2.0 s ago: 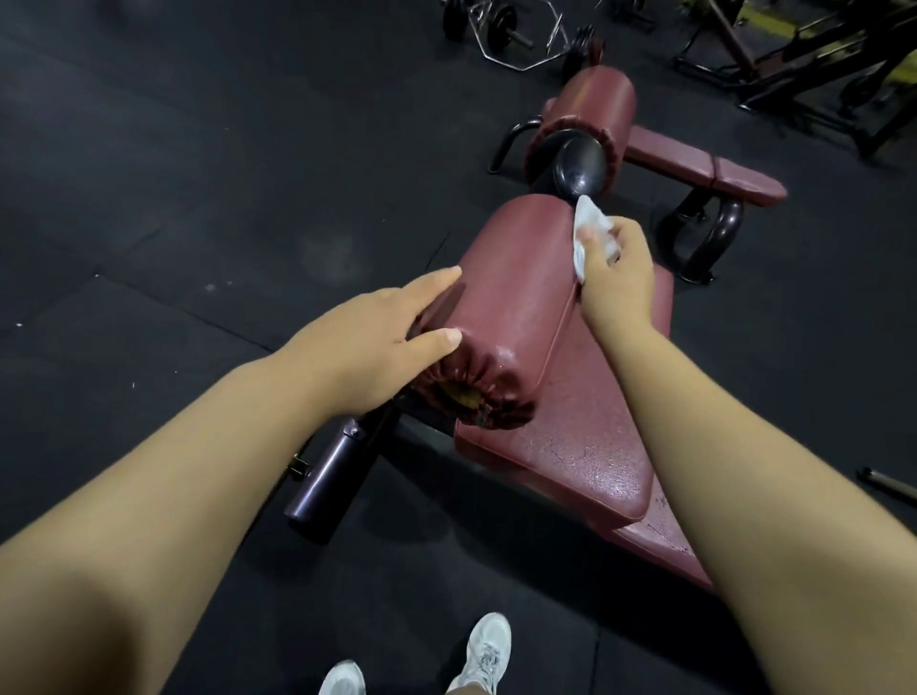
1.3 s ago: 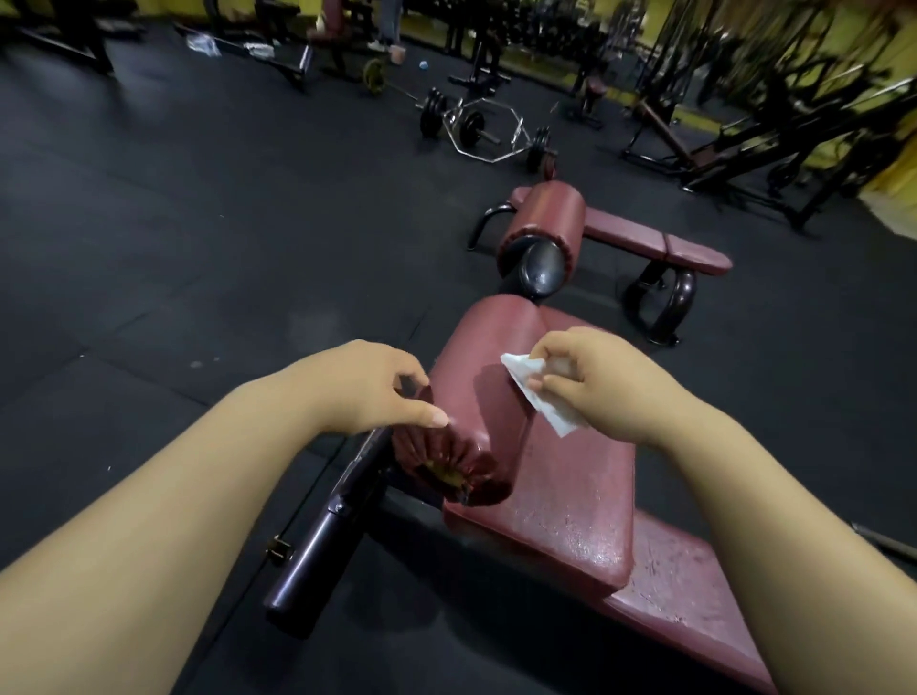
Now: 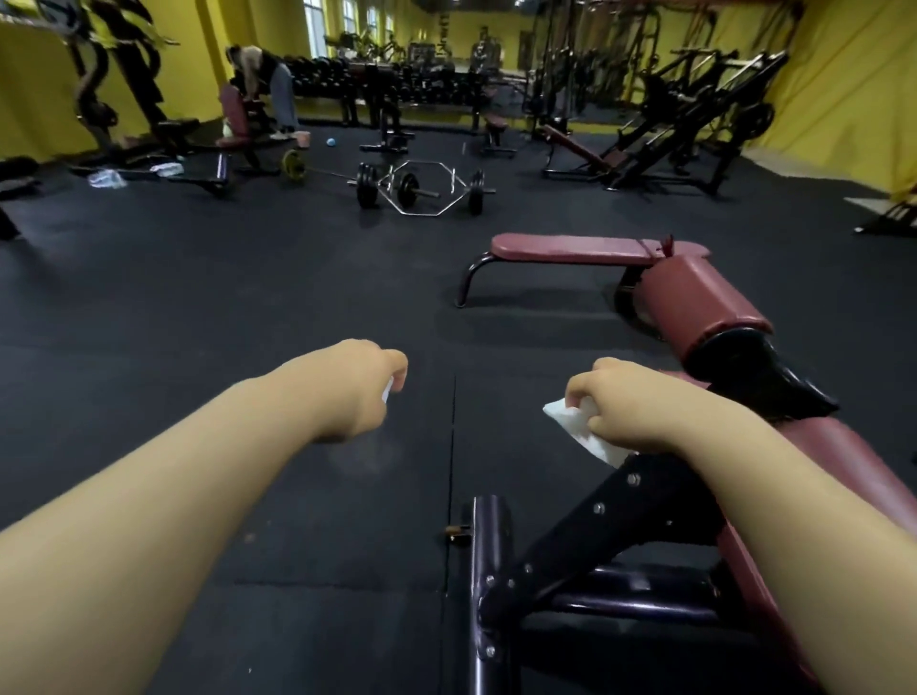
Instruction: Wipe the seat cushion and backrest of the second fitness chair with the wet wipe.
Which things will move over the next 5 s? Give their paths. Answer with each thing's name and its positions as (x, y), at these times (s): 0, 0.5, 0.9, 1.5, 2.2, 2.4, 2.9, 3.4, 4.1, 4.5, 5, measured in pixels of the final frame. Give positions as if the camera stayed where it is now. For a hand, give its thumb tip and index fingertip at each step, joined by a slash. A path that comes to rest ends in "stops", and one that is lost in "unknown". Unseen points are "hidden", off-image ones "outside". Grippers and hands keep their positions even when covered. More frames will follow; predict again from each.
white wet wipe: (585, 427) (536, 341) (526, 325) (641, 310) (724, 312) (724, 310) (677, 276) (686, 271) (680, 275) (688, 274) (697, 285)
small crumpled white wipe: (387, 390) (414, 288) hidden hidden hidden hidden hidden (711, 262) stops
maroon cylindrical roller pad: (701, 307) (701, 307) (701, 307) (701, 307) (701, 307) (693, 303) (696, 288) (692, 283) (694, 266) (693, 265) (695, 257)
left hand: (376, 378)/(394, 381) (415, 293)/(413, 290) (460, 266)/(453, 260) (624, 228)/(633, 242) (707, 268)/(721, 282) (709, 264)/(718, 279) (701, 256)/(725, 269) (670, 252)/(717, 282) (665, 248)/(722, 265) (677, 251)/(728, 268) (677, 250)/(727, 263)
right hand: (591, 407)/(564, 407) (545, 325)/(529, 326) (541, 321)/(527, 315) (652, 301)/(657, 299) (714, 317)/(755, 303) (716, 308)/(752, 307) (669, 276)/(690, 275) (683, 268)/(701, 272) (674, 271)/(693, 277) (680, 269)/(699, 278) (682, 283)/(702, 289)

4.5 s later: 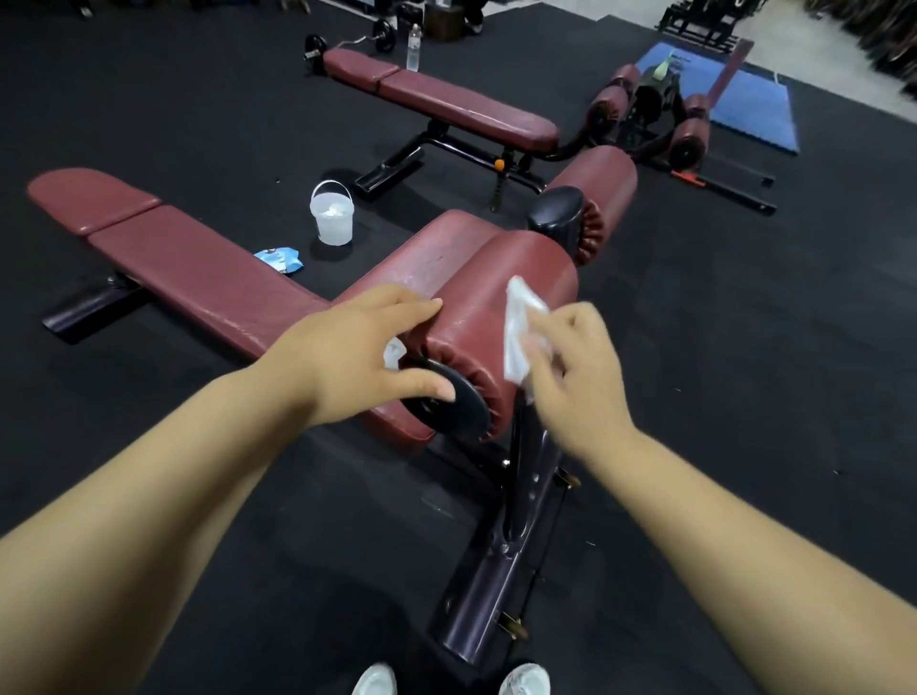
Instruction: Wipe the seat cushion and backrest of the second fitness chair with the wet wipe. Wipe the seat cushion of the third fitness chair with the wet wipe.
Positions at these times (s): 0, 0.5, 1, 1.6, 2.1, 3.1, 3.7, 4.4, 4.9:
white wet wipe: (520, 327) (533, 306) (546, 288) (517, 311) (501, 318) (538, 264) (574, 288) (106, 423) outside
small crumpled white wipe: (394, 353) (383, 354) (403, 350) (391, 347) (376, 348) (382, 345) (178, 496) outside hidden
maroon cylindrical roller pad: (494, 330) (489, 327) (486, 324) (487, 326) (483, 328) (475, 323) (489, 348) (489, 348) hidden
left hand: (458, 384)/(446, 292) (449, 389)/(443, 292) (467, 383)/(459, 284) (456, 377)/(457, 296) (439, 376)/(431, 299) (441, 376)/(435, 303) (394, 385)/(377, 338) outside unknown
right hand: (529, 336)/(515, 310) (543, 324)/(524, 303) (556, 314)/(536, 298) (537, 331)/(513, 292) (515, 328)/(491, 288) (553, 275)/(535, 266) (600, 275)/(575, 270) (113, 376)/(63, 386) outside

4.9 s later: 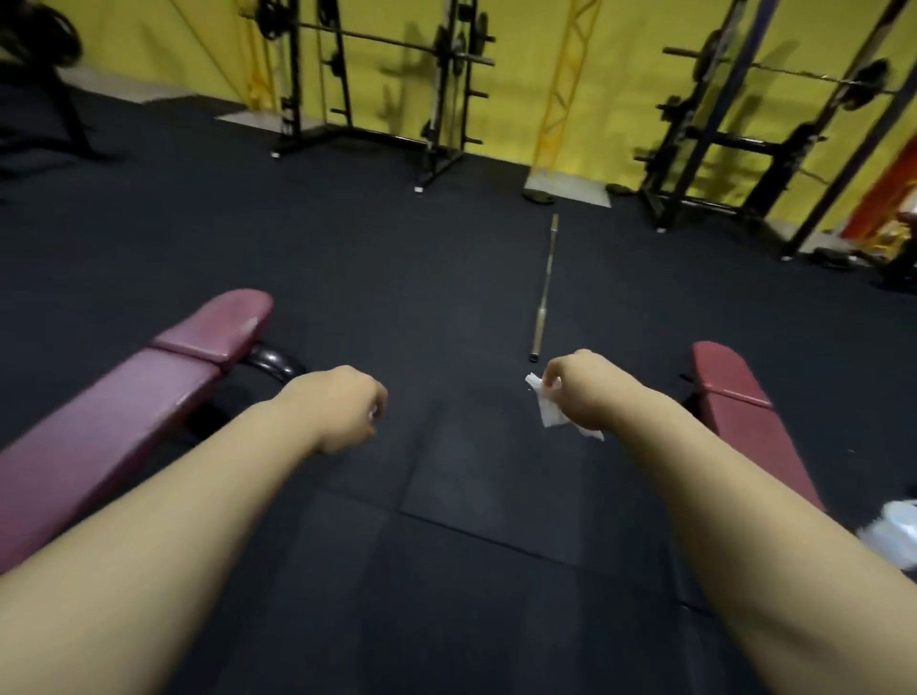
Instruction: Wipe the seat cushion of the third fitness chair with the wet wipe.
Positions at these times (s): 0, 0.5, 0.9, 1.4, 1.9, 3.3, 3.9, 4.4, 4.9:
white wet wipe: (553, 404) (385, 328) (345, 274) (258, 273) (252, 284) (254, 292) (241, 313) (231, 321) (220, 330)
small crumpled white wipe: (372, 413) (231, 337) (217, 304) (173, 294) (175, 302) (190, 326) (199, 325) (194, 327) (182, 339)
left hand: (373, 421)/(384, 416) (244, 342)/(243, 337) (231, 307)/(228, 306) (183, 294)/(178, 299) (181, 298)/(179, 305) (196, 322)/(190, 318) (206, 324)/(193, 314) (200, 326)/(193, 317) (188, 336)/(178, 328)
right hand: (555, 393)/(548, 391) (399, 320)/(386, 329) (360, 261)/(347, 271) (268, 261)/(260, 271) (254, 275)/(251, 281) (254, 288)/(257, 290) (246, 312)/(243, 310) (235, 320)/(235, 320) (224, 328)/(222, 332)

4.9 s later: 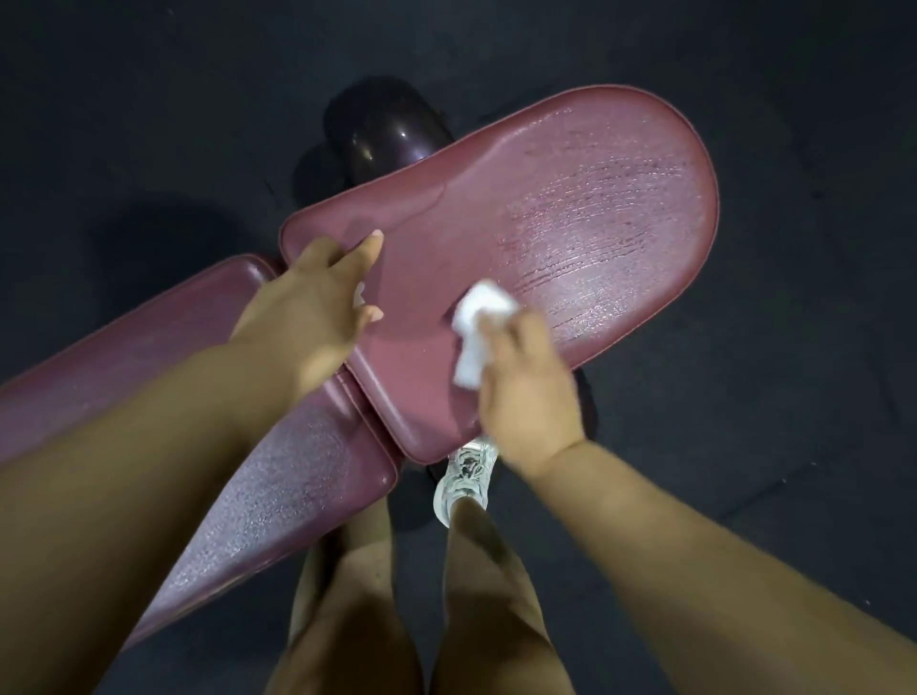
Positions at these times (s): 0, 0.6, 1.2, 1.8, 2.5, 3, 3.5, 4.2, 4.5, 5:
white wet wipe: (479, 327) (379, 337) (361, 215) (341, 262) (532, 306) (547, 355) (426, 396) (381, 382) (154, 511) (114, 470)
small crumpled white wipe: (360, 294) (302, 279) (270, 279) (243, 300) (303, 327) (310, 328) (225, 455) (122, 440) (79, 434) hidden
left hand: (378, 295)/(374, 218) (317, 275)/(302, 209) (292, 278)/(283, 218) (256, 297)/(238, 241) (310, 318)/(317, 245) (298, 325)/(312, 253) (231, 449)/(223, 380) (89, 450)/(142, 393) (86, 431)/(99, 405) (6, 450)/(35, 403)
right hand: (492, 344)/(481, 326) (372, 357)/(396, 347) (389, 226)/(370, 186) (359, 292)/(350, 266) (527, 328)/(534, 288) (542, 381)/(545, 334) (434, 428)/(419, 381) (378, 409)/(380, 367) (147, 531)/(177, 517) (131, 482)/(130, 475)

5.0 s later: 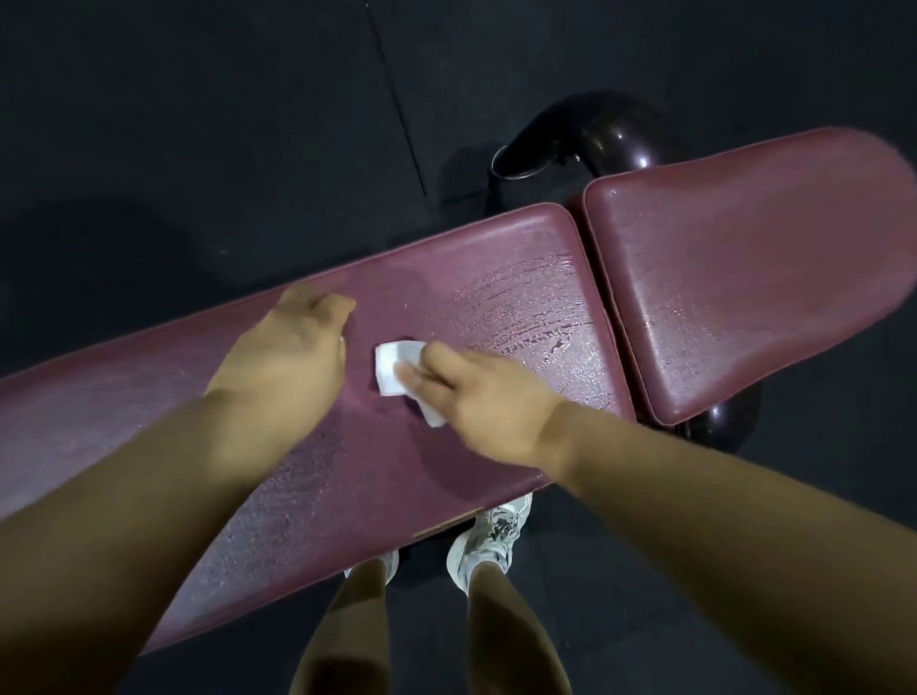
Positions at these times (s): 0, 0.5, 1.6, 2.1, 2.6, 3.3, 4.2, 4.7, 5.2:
white wet wipe: (405, 374) (360, 318) (322, 355) (278, 456) (299, 510) (381, 476) (131, 554) (20, 549) (70, 394)
left hand: (333, 331)/(347, 297) (289, 360)/(338, 282) (170, 398)/(234, 325) (157, 478)/(205, 409) (144, 546)/(214, 439) (139, 538)/(202, 442) outside/(71, 487) outside outside
right hand: (426, 388)/(412, 384) (392, 341)/(351, 297) (337, 376)/(319, 351) (274, 477)/(275, 463) (315, 544)/(301, 504) (376, 502)/(374, 460) (145, 588)/(131, 548) outside/(48, 564) (103, 427)/(47, 387)

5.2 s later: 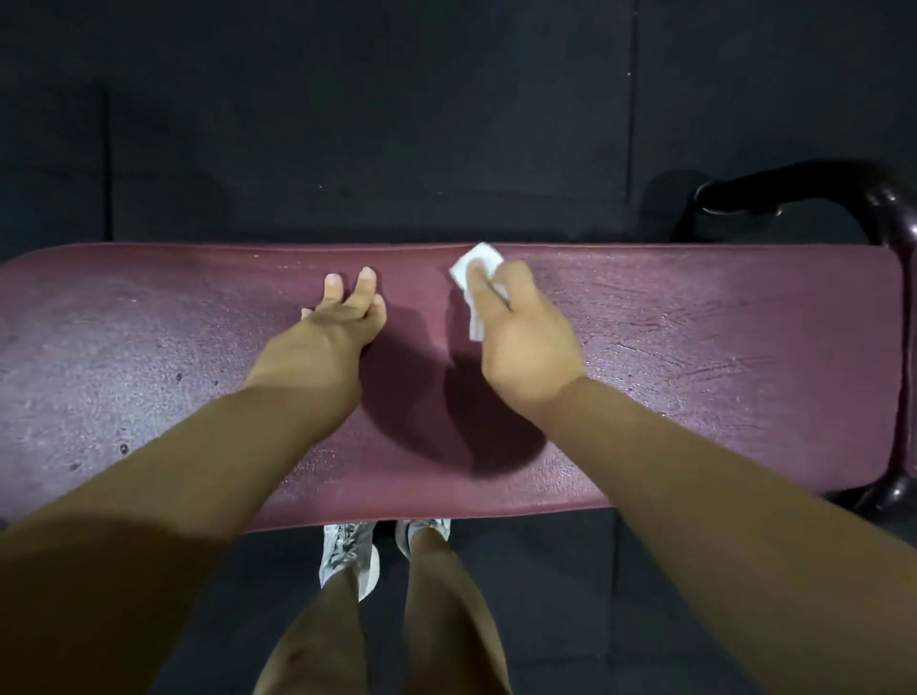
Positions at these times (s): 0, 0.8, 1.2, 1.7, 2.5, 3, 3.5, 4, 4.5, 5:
white wet wipe: (479, 279) (510, 256) (451, 280) (501, 362) (325, 463) (291, 480) (206, 468) (197, 389) (247, 296) (142, 273)
left hand: (320, 357)/(386, 288) (179, 355)/(257, 292) (169, 376)/(265, 296) (177, 375)/(263, 297) (166, 480)/(246, 407) (152, 476)/(250, 405) outside/(69, 385) outside/(72, 376) outside/(34, 357) outside
right hand: (489, 316)/(465, 267) (500, 268)/(518, 238) (453, 320)/(439, 263) (497, 403)/(512, 361) (333, 534)/(329, 459) (275, 538)/(292, 469) (175, 529)/(201, 463) (180, 439)/(195, 380) (234, 351)/(247, 288) (144, 333)/(147, 249)

